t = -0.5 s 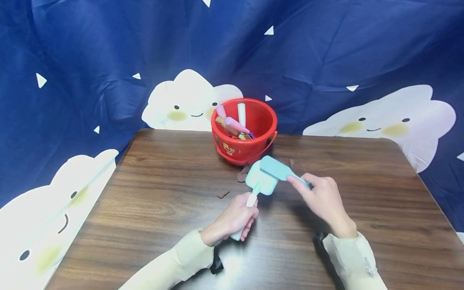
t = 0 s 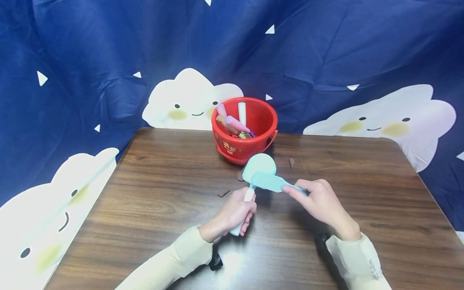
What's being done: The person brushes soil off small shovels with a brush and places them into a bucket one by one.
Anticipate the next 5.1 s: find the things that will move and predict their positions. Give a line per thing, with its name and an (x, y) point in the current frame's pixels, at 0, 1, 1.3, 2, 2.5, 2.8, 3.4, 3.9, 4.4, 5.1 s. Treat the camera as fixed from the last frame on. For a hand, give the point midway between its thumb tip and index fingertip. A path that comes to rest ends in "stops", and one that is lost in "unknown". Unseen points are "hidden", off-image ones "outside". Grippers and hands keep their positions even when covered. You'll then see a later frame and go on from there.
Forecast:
light blue small shovel with white handle: (251, 191) (256, 195) (256, 196) (249, 190) (254, 192) (255, 194) (254, 196) (244, 195) (224, 151) (245, 128)
light blue cleaning brush: (279, 184) (267, 185) (282, 170) (276, 187) (296, 167) (273, 183) (279, 174) (288, 177) (288, 181) (309, 195)
left hand: (259, 208) (262, 212) (261, 214) (259, 206) (260, 211) (264, 211) (259, 216) (248, 212) (227, 167) (245, 130)
right hand: (296, 193) (286, 194) (297, 183) (294, 196) (309, 180) (293, 193) (295, 186) (300, 187) (302, 190) (320, 199)

